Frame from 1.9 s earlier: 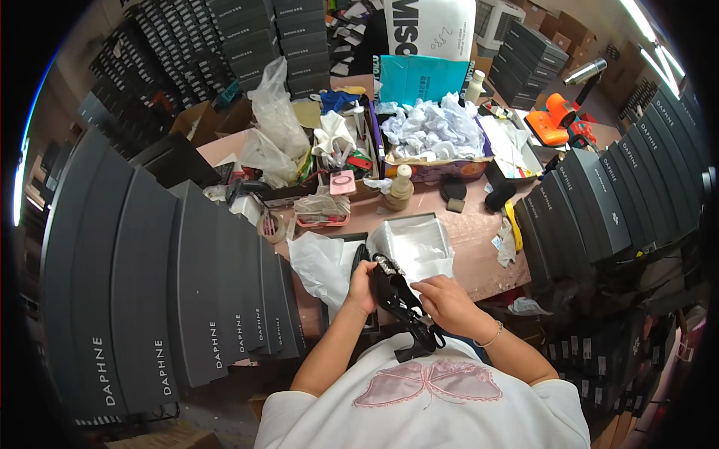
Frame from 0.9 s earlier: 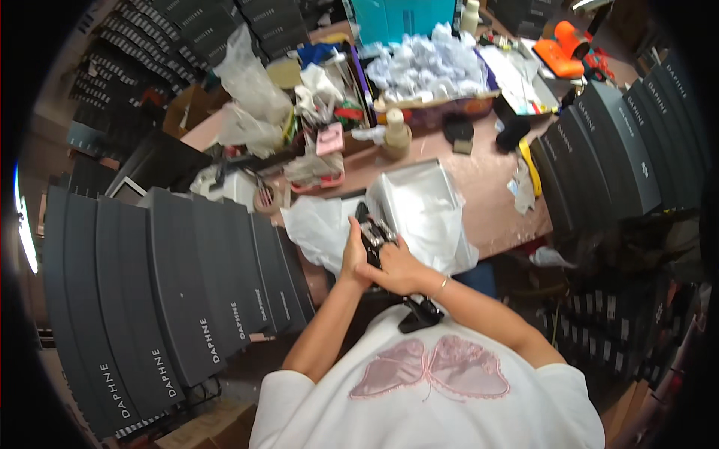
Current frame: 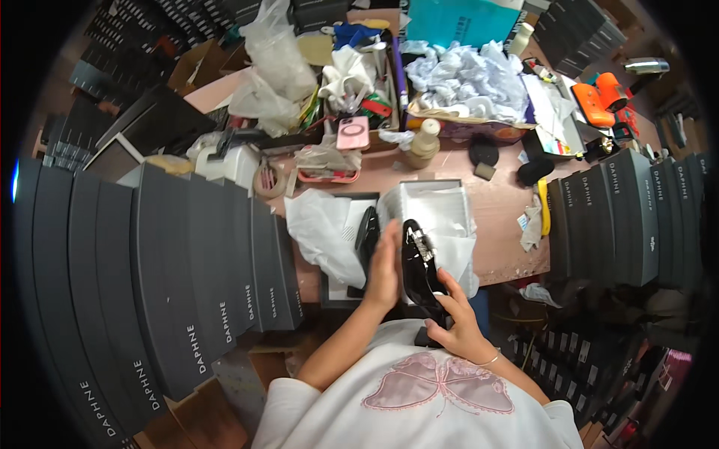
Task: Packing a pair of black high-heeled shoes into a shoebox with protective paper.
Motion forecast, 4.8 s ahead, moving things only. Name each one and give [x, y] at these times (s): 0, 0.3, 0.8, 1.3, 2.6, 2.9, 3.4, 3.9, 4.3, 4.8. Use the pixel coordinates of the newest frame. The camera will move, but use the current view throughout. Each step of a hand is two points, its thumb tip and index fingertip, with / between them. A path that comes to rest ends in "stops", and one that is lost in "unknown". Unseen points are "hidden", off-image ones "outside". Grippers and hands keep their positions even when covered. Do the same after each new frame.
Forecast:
black high-heeled shoe with jeweled buckle: [422, 278] [424, 237] [445, 252] [459, 265] [485, 219] [486, 226] stops
black high-heeled shoe with jeweled buckle: [367, 238] [367, 236] [381, 266] [421, 271] [431, 244] [439, 232] [432, 257] [424, 234] stops
left hand: [385, 239]/[395, 226] [368, 260]/[347, 234] [382, 260]/[403, 261] [432, 264]/[440, 269] [429, 244]/[436, 246] [390, 224]/[404, 223] [393, 223]/[398, 217] [366, 258]/[367, 251] [380, 251]/[382, 244] [446, 82]/[436, 55]
right hand: [428, 323]/[431, 294] [422, 265]/[421, 248] [469, 279]/[454, 248] [482, 284]/[461, 265] [474, 250]/[485, 225] [453, 281]/[453, 249] [476, 287]/[450, 271] [434, 286]/[443, 254] [459, 244]/[458, 223] [482, 256]/[482, 242]

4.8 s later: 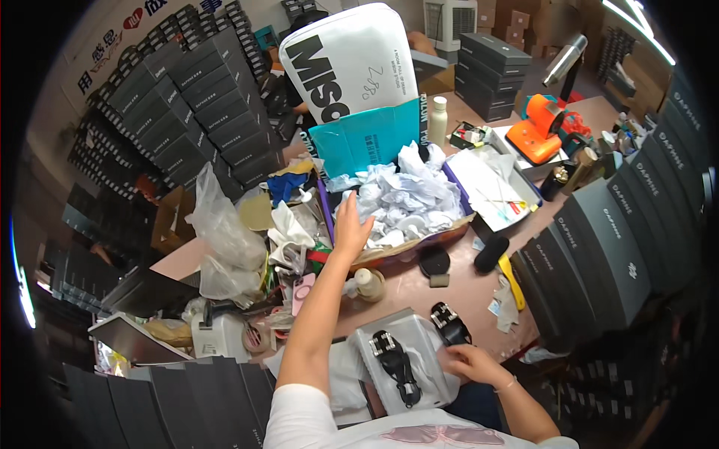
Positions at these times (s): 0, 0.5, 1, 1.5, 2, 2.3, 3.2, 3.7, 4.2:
white tissue paper sheet: [362, 207] [351, 212] [388, 389] [366, 410] [364, 408] [375, 405] [390, 407] [403, 394] [400, 400]
left hand: [374, 219]/[357, 196] [351, 214]/[358, 209] [368, 381]/[376, 375] [358, 407]/[353, 401] [318, 401]/[312, 385] [314, 396]/[305, 387] [322, 400]/[322, 392] [337, 404]/[333, 394] [316, 391]/[329, 394]
right hand: [451, 366]/[452, 351] [446, 346]/[443, 330] [411, 375]/[409, 368] [377, 410]/[376, 397] [416, 415]/[414, 391] [447, 396]/[442, 387] [470, 386]/[469, 377] [473, 366]/[473, 360] [485, 364]/[486, 363]

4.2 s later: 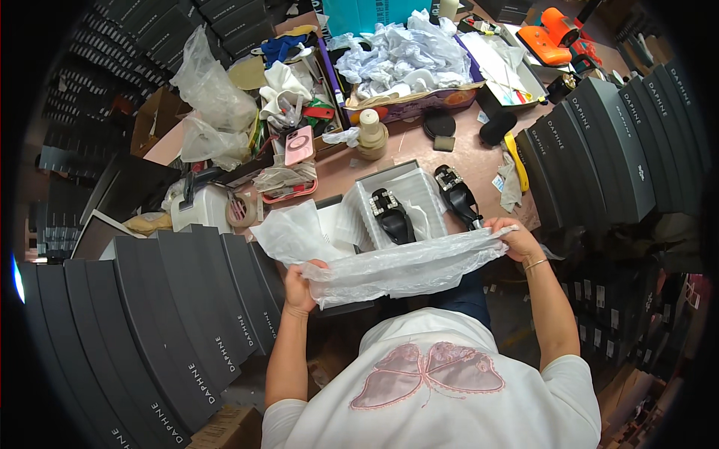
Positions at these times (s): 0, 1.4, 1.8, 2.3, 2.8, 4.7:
white tissue paper sheet: [404, 269] [370, 261] [377, 250] [360, 265] [397, 273] [378, 215]
left hand: [308, 263]/[322, 265] [333, 237]/[334, 231] [340, 227]/[342, 221] [316, 266]/[298, 244] [344, 250]/[343, 246] [367, 202]/[363, 192]
right hand: [493, 236]/[494, 235] [419, 291]/[421, 282] [483, 284]/[485, 266] [386, 265]/[389, 257] [504, 272]/[506, 269] [419, 240]/[415, 220]

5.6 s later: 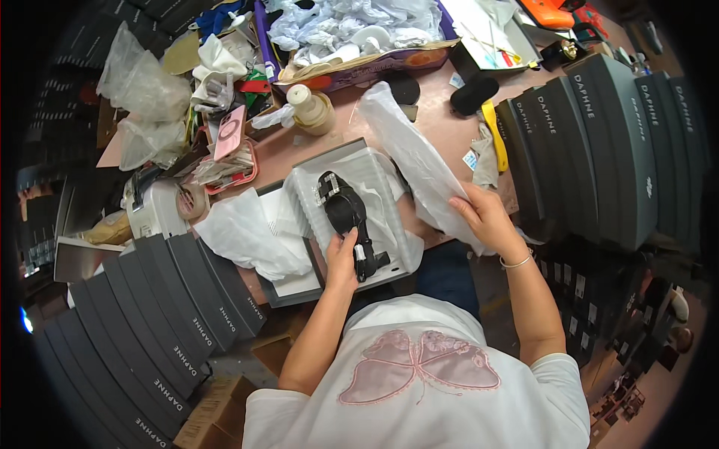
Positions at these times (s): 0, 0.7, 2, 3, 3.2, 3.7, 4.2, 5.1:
black high-heeled shoe with jeweled buckle: [347, 220] [367, 336] [355, 323] [331, 343] [334, 335] [328, 331] [329, 290] [312, 279]
white tissue paper sheet: [421, 166] [328, 260] [323, 267] [345, 290] [348, 280] [341, 286] [317, 248] [285, 224]
left hand: [354, 233]/[356, 230] [331, 316]/[338, 297] [344, 328]/[347, 296] [289, 339]/[319, 288] [323, 327]/[327, 282] [324, 323]/[321, 283] [306, 276]/[288, 248] [282, 256]/[273, 227]
right hand: [453, 202]/[449, 188] [384, 325]/[377, 318] [396, 283]/[388, 273] [349, 344]/[351, 336] [350, 340]/[352, 335] [369, 305]/[369, 277] [310, 260]/[318, 249] [288, 305]/[280, 288]

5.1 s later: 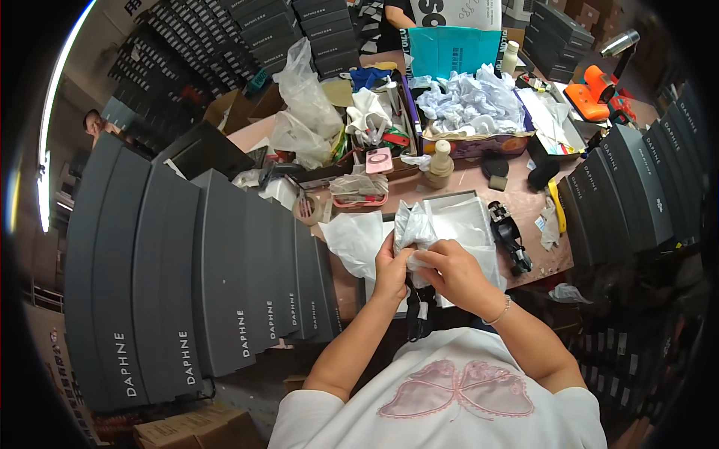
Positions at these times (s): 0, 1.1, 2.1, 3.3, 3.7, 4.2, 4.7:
black high-heeled shoe with jeweled buckle: [418, 290] [452, 307] [455, 255] stops
white tissue paper sheet: [415, 233] [433, 259] [447, 231] stops
white tissue paper sheet: hidden hidden [520, 83] [481, 268] [493, 265] [459, 279] [464, 278]
left hand: [414, 250]/[410, 229] [444, 276]/[429, 257] [465, 236]/[458, 218] [443, 276]/[435, 244] [447, 262]/[441, 252] [401, 285]/[404, 284] [402, 282]/[403, 279]
right hand: [425, 275]/[423, 258] [451, 271]/[455, 250] [514, 100]/[519, 91] [514, 260]/[514, 255] [526, 255]/[525, 251] [518, 251]/[519, 243] [511, 266]/[511, 258]

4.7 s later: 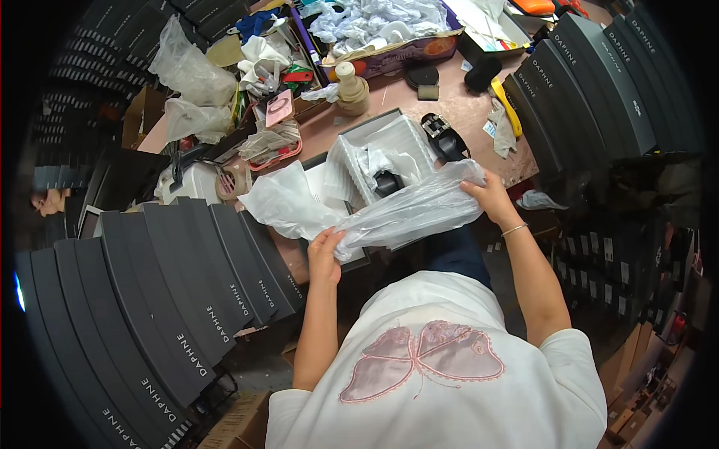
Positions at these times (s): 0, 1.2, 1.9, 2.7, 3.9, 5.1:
white tissue paper sheet: [409, 211] [394, 226] [400, 226] [403, 215] [402, 227] [371, 218]
left hand: [341, 233]/[343, 228] [320, 253]/[312, 244] [333, 259]/[339, 253] [338, 272]/[319, 253] [319, 240]/[319, 238] [311, 191]/[308, 183]
right hand: [463, 185]/[461, 176] [467, 187]/[467, 183] [469, 177]/[466, 176] [479, 167]/[474, 167] [512, 192]/[511, 192] [461, 277]/[459, 278]

